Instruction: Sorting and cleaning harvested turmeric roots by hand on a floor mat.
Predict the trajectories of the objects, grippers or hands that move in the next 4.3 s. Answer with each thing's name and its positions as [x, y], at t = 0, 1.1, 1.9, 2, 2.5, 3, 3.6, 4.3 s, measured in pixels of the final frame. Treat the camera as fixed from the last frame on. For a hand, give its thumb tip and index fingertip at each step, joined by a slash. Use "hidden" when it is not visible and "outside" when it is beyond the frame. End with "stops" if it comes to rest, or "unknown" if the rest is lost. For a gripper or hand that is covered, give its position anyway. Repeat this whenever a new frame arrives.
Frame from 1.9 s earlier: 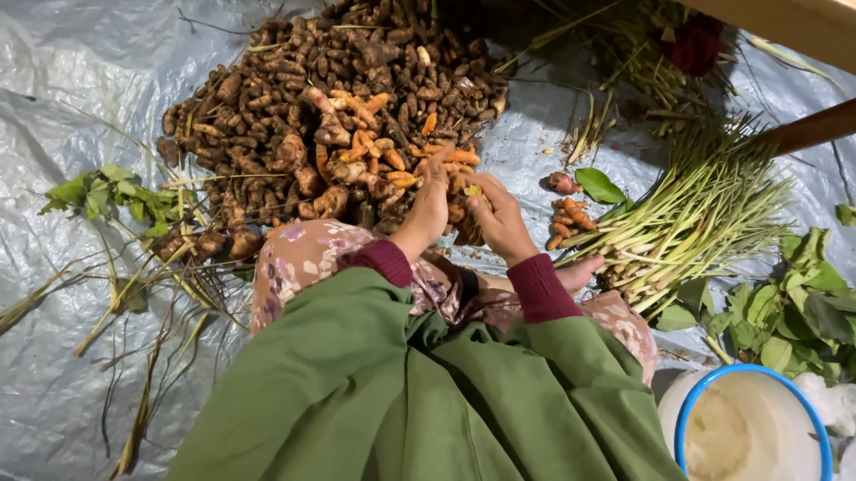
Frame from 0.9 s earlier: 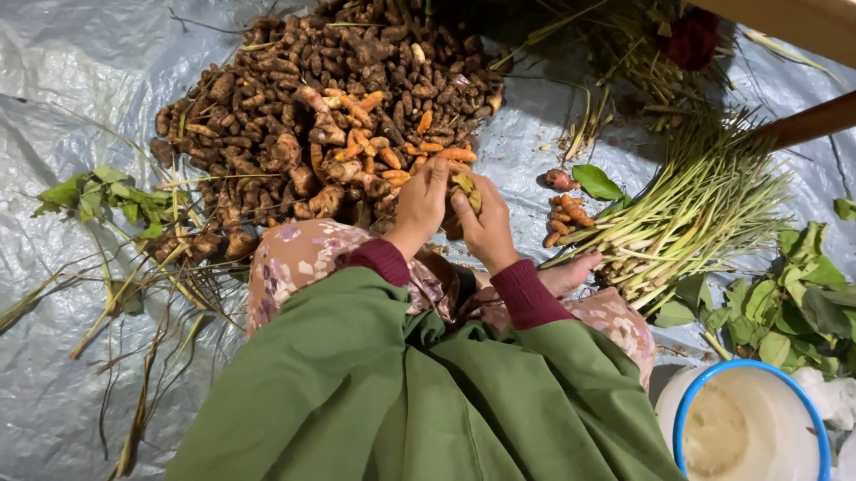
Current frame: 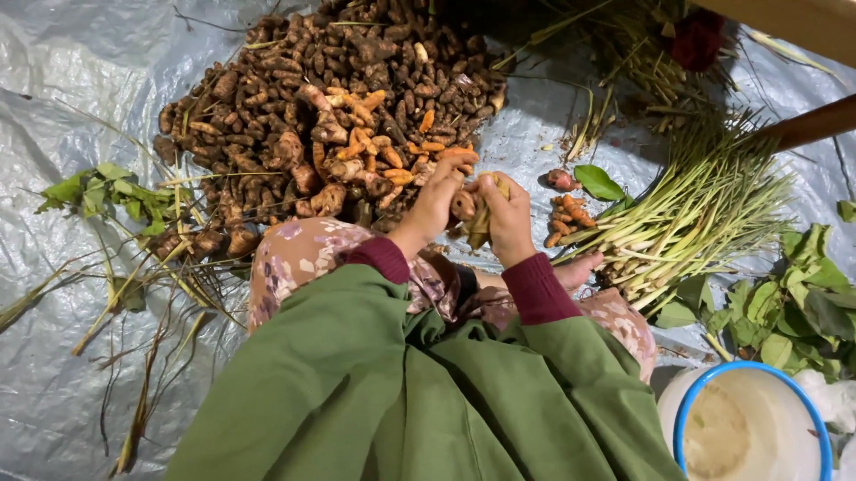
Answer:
yellow-brown wiping cloth: [483, 214] [487, 212] [552, 189] [552, 190] [570, 152] [457, 192] [488, 201] [472, 192]
small round reddish root: [463, 204] [464, 189] [573, 157] stops
knobbly pale brown root: [322, 114] [322, 114] [313, 92] [314, 92] [354, 88] [443, 186] [463, 211] [441, 192]
left hand: [460, 173]/[475, 158] [461, 163]/[461, 141] [342, 122]/[340, 108] [340, 119]/[340, 106] [371, 89]/[352, 83] [449, 173]/[459, 186] [472, 202]/[474, 206] [447, 149]/[449, 178]
right hand: [484, 176]/[470, 186] [465, 191]/[472, 172] [546, 172]/[582, 152] [544, 177]/[577, 159] [603, 123]/[604, 127] [454, 183]/[451, 146] [500, 160]/[487, 162] [465, 182]/[461, 160]

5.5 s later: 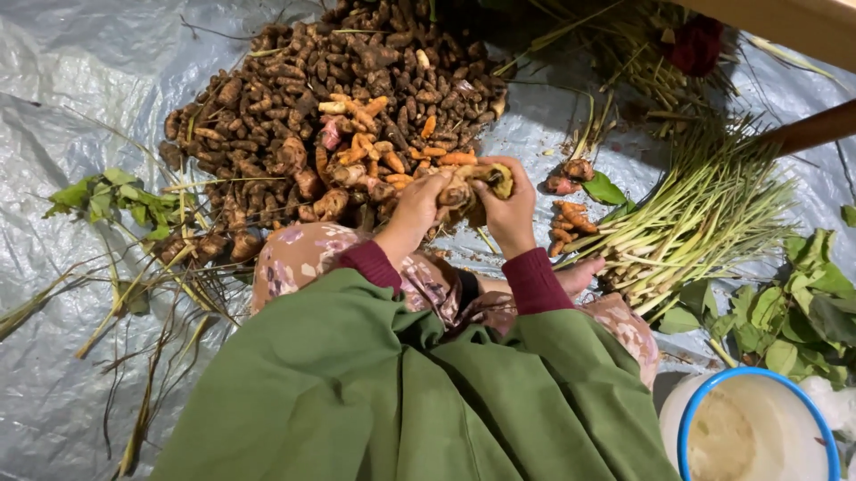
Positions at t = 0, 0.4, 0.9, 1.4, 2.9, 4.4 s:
yellow-brown wiping cloth: [487, 184] [492, 194] [486, 196] [484, 190] [486, 195] [465, 206]
left hand: [446, 170]/[446, 198] [459, 189]/[453, 218] [451, 155]/[466, 200] [444, 159]/[452, 219] [450, 172]/[464, 204] [427, 171]/[441, 131]
right hand: [468, 180]/[483, 155] [489, 169]/[497, 184] [474, 181]/[484, 177] [463, 182]/[476, 161] [509, 163]/[495, 167] [465, 181]/[464, 157]

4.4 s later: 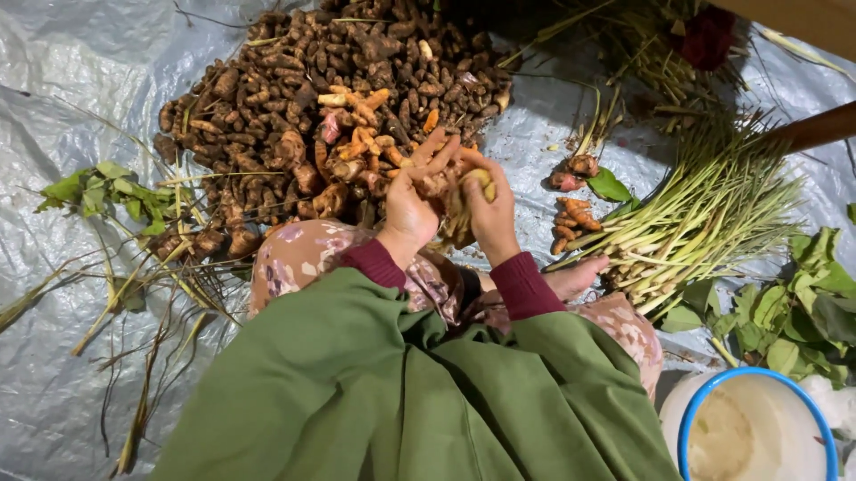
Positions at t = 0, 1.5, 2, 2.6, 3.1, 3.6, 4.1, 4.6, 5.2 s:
yellow-brown wiping cloth: [467, 203] [542, 207] [569, 184] [574, 185] [545, 191] [519, 200] [512, 204] [532, 215] [519, 237]
knobbly pale brown root: [441, 183] [563, 162] [566, 170] stops
long branched pinkish root: [354, 172] [354, 172] [354, 172] [360, 173] [430, 147] [485, 204] [476, 227] [497, 221] [494, 225]
left hand: [429, 167]/[443, 127] [346, 155]/[340, 145] [368, 169]/[354, 148] [356, 179]/[370, 155] [417, 150]/[406, 136] [484, 223]/[477, 206] [491, 247]/[463, 209] [492, 233]/[476, 195] [473, 224]/[488, 211]
right hand: [466, 177]/[466, 153] [565, 172]/[587, 180] [611, 141]/[628, 170] [617, 161]/[590, 158] [571, 170]/[572, 159] [540, 180]/[566, 152] [498, 187]/[499, 177] [587, 162]/[544, 167] [528, 184]/[527, 192]

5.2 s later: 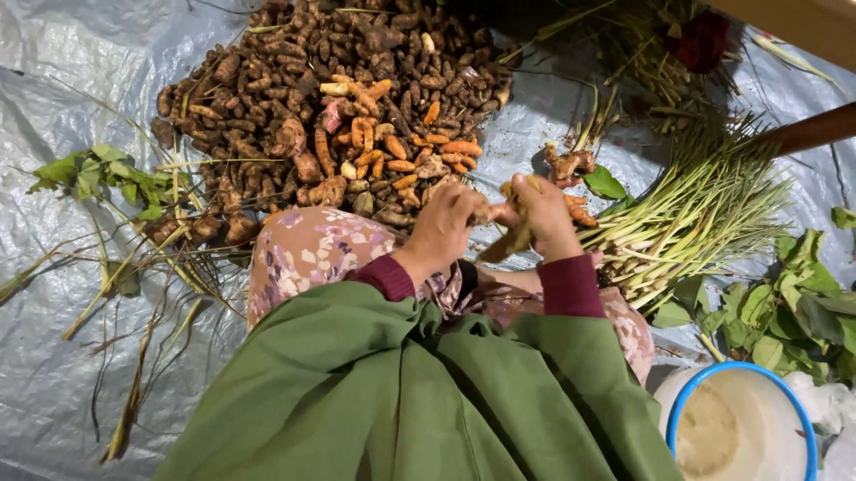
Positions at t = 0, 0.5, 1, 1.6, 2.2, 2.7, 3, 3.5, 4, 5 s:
yellow-brown wiping cloth: [512, 230] [466, 205] [487, 198] [514, 209] [472, 215] [497, 208] [498, 208] [493, 191] [509, 205] [507, 195]
long branched pinkish root: [491, 211] [441, 178] [464, 192] [488, 199] [468, 219] [478, 197] [485, 212] [462, 207] [478, 225] [459, 184]
left hand: [466, 215]/[482, 202] [451, 183]/[444, 166] [470, 200]/[465, 148] [488, 212]/[466, 210] [476, 230]/[457, 219] [480, 212]/[470, 186] [489, 223]/[476, 200] [445, 176]/[462, 197] [486, 187]/[480, 230] [468, 174]/[455, 171]
right hand: [522, 176]/[521, 185] [444, 212]/[462, 178] [479, 189]/[475, 167] [546, 159]/[524, 172] [480, 184]/[479, 193] [507, 168]/[489, 152] [505, 174]/[501, 169] [475, 194]/[497, 148] [546, 162]/[511, 167] [539, 163]/[522, 141]

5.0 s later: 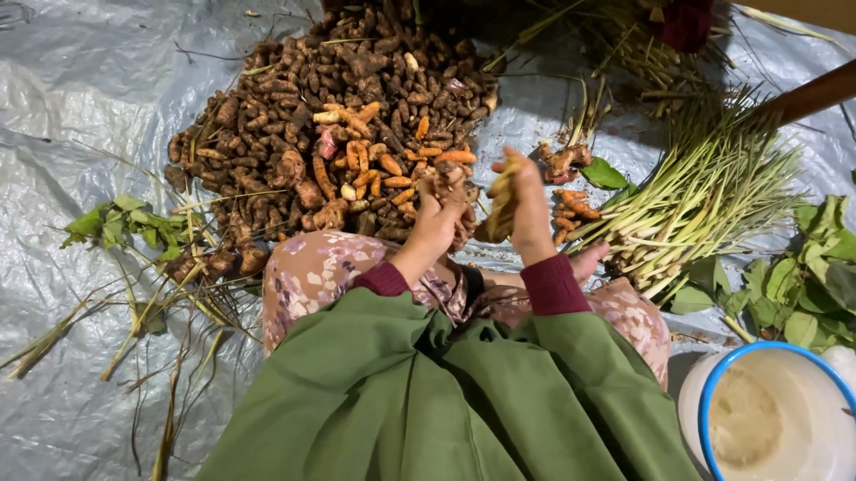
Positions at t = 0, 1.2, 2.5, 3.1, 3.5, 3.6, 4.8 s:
yellow-brown wiping cloth: [500, 200] [477, 221] [481, 203] [480, 207] [480, 220] [482, 221] [489, 255]
long branched pinkish root: [451, 195] [459, 191] [469, 221] [447, 189] [474, 210] [477, 213] [494, 213]
left hand: [460, 184]/[449, 182] [465, 185]/[467, 184] [486, 231]/[468, 239] [448, 200]/[434, 185] [464, 246]/[474, 215] [468, 253]/[481, 221] [454, 189]/[470, 148]
right hand: [527, 165]/[509, 145] [498, 180]/[489, 175] [477, 188]/[473, 183] [493, 167]/[480, 159] [475, 190]/[474, 187] [484, 187]/[481, 194] [475, 204]/[468, 214]

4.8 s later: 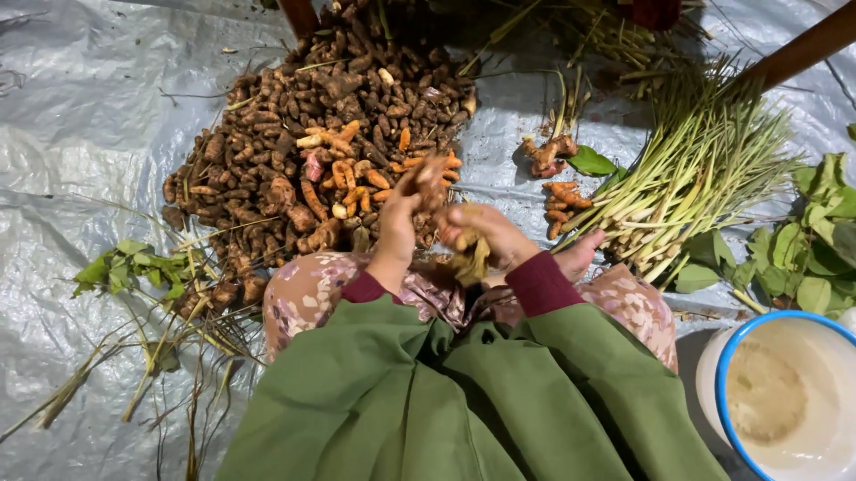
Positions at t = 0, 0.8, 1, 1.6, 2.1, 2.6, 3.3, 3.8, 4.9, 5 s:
yellow-brown wiping cloth: [471, 258] [544, 199] [551, 183] [502, 175] [436, 200] [463, 217] [469, 211] [449, 226] [436, 211] [431, 209]
long branched pinkish root: [445, 218] [565, 161] [557, 166] stops
thick lumpy reddish-brown root: [289, 200] [289, 200] [279, 193] [345, 173] [410, 202] [437, 215] [434, 215] [436, 223] [411, 216] [411, 213]
left hand: [425, 197]/[436, 156] [349, 179]/[336, 168] [291, 180]/[269, 168] [338, 142]/[313, 125] [414, 194]/[413, 190] [426, 197]/[432, 207] [424, 190]/[429, 186] [424, 196]/[439, 200] [409, 187]/[416, 188] [404, 190]/[406, 193]
right hand: [450, 209]/[446, 220] [570, 147]/[591, 174] [595, 127]/[611, 158] [550, 134]/[519, 134] [421, 196]/[426, 185] [475, 160]/[451, 170] [480, 169]/[456, 171] [454, 171]/[447, 185] [438, 183]/[426, 159] [414, 213]/[409, 177]

